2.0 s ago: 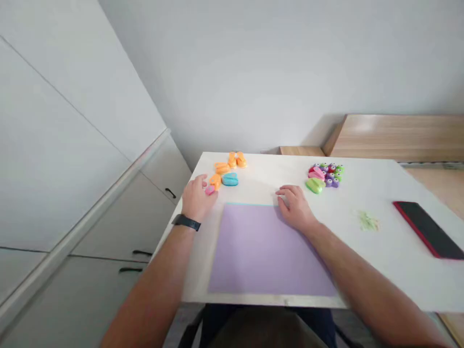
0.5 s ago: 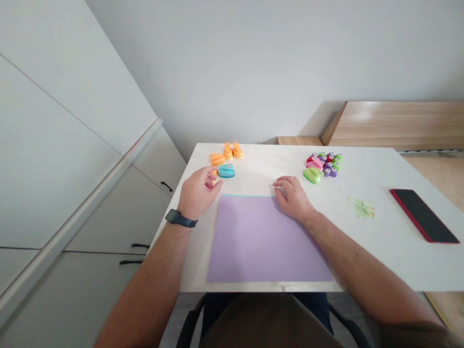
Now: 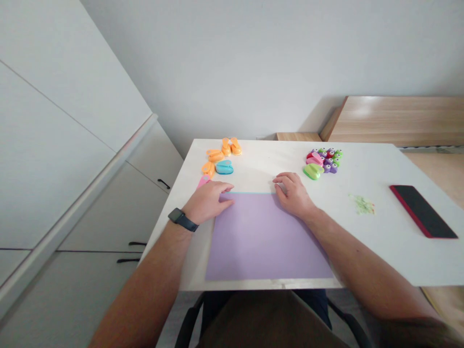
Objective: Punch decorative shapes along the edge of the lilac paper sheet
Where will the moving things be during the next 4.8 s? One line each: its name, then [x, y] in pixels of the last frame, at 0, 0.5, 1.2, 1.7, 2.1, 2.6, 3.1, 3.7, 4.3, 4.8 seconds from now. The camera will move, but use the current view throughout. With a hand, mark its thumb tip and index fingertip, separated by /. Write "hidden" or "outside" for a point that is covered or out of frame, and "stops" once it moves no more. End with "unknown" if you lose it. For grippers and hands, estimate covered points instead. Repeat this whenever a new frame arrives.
lilac paper sheet: [264, 235] [266, 238] [267, 239] [264, 205] [268, 174] [268, 171] [266, 171] [270, 184] [276, 207] [278, 224]
left hand: [233, 200]/[234, 190] [236, 203]/[235, 197] [237, 204]/[238, 194] [227, 178]/[223, 173] [227, 179]/[230, 169] [233, 182]/[232, 170] [235, 182]/[232, 171] [239, 186]/[238, 175] [238, 184]/[239, 179] [241, 194]/[236, 197]
right hand: [278, 187]/[273, 183] [279, 187]/[273, 183] [282, 182]/[280, 178] [307, 172]/[297, 173] [324, 167]/[325, 161] [309, 178]/[310, 167] [303, 180]/[304, 165] [309, 176]/[305, 172] [310, 187]/[308, 187] [306, 203]/[304, 202]

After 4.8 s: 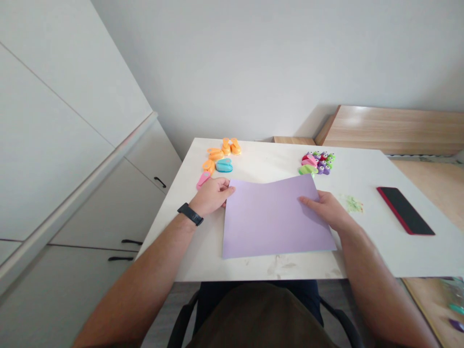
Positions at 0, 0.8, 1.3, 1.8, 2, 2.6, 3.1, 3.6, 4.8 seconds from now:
left hand: [241, 189]/[235, 192] [233, 190]/[230, 190] [233, 193]/[231, 188] [231, 193]/[230, 188] [231, 193]/[230, 188] [232, 186]/[230, 187] [251, 197]/[250, 197] [253, 201]/[252, 199] [216, 177]/[212, 173]
right hand: [301, 199]/[300, 199] [305, 195]/[307, 200] [306, 195]/[310, 197] [308, 196]/[311, 193] stops

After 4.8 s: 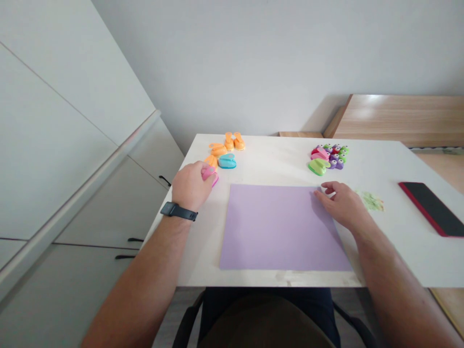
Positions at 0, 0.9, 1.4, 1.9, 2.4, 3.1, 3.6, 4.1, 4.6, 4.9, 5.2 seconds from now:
pink craft punch: [210, 175] [265, 198] [272, 184] [272, 184] [272, 183] [273, 180] [274, 176] [274, 176] [261, 164] [250, 170] [249, 171]
left hand: [218, 173]/[213, 169] [263, 201]/[268, 198] [245, 193]/[242, 172] [236, 191]/[232, 184] [237, 191]/[233, 188] [242, 187]/[236, 192] [244, 191]/[238, 195] [245, 192]/[240, 196] [245, 192]/[242, 194] [246, 193]/[240, 195] [246, 192]/[236, 197]
right hand: [318, 192]/[322, 187] [261, 194]/[266, 201] [269, 187]/[267, 185] [268, 186]/[267, 185] [268, 187]/[267, 185] [275, 181]/[271, 180] [283, 171]/[274, 178] [279, 184]/[275, 175] [263, 168]/[263, 162] [255, 165]/[250, 161] [253, 169]/[248, 162]

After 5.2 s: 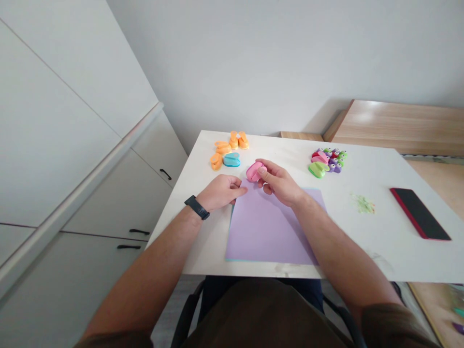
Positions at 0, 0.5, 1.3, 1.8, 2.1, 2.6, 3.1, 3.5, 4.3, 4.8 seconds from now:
pink craft punch: [256, 172] [254, 175] [251, 177] stops
left hand: [251, 191]/[241, 195] [249, 190]/[239, 194] [249, 194]/[245, 187] [250, 194]/[246, 185] stops
right hand: [260, 170]/[254, 162] [259, 171]/[253, 165] [251, 172]/[250, 172] [252, 170]/[249, 177] [251, 166]/[250, 177] [246, 163]/[248, 176] [247, 162]/[249, 178] [249, 162]/[250, 178] [249, 162]/[250, 178] [255, 163]/[253, 177]

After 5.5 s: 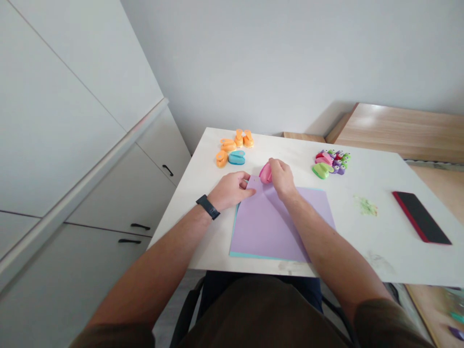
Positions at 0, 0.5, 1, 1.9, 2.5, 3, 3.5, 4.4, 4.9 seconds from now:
lilac paper sheet: [280, 218] [280, 219] [280, 219] [280, 219] [280, 220] [287, 221] [291, 230] [290, 232] [289, 233]
pink craft punch: [266, 173] [265, 175] [265, 178] [265, 177] [292, 167] [311, 175] [328, 183] [342, 180] [348, 183]
left hand: [255, 193]/[254, 184] [256, 192]/[254, 185] [255, 188]/[253, 187] [256, 187]/[250, 190] [254, 188]/[245, 192] [254, 189]/[247, 192] [253, 202]/[246, 202] [253, 201]/[247, 197] [254, 200]/[247, 198]
right hand: [272, 160]/[269, 173] [269, 161]/[267, 175] [267, 163]/[266, 178] [269, 159]/[268, 176] [302, 149]/[292, 164] unknown

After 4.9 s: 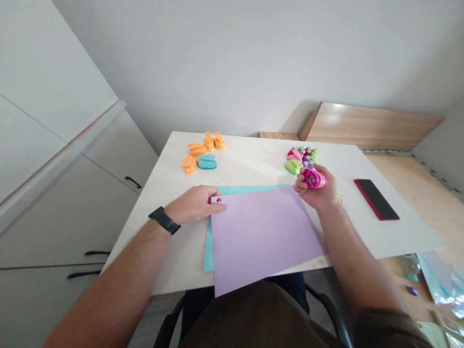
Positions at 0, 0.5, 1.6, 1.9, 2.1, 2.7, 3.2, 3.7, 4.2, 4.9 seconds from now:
lilac paper sheet: [264, 235] [262, 235] [263, 235] [264, 236] [263, 236] [263, 236] [264, 236] [261, 236] [253, 237] [258, 236]
pink craft punch: [313, 179] [335, 187] [313, 180] [305, 175] [303, 176] [300, 166] [297, 165] stops
blue craft punch: [207, 162] [207, 162] [207, 162] [207, 162] [207, 162] [207, 162] [207, 162] [207, 162] [205, 164] [232, 169]
right hand: [314, 165]/[305, 172] [336, 171]/[331, 181] [315, 163]/[314, 179] [311, 157]/[309, 171] [305, 164]/[310, 169] [293, 166]/[308, 160] [291, 166]/[306, 158] [245, 165]/[253, 155] [204, 161]/[209, 159] [241, 161]/[240, 168]

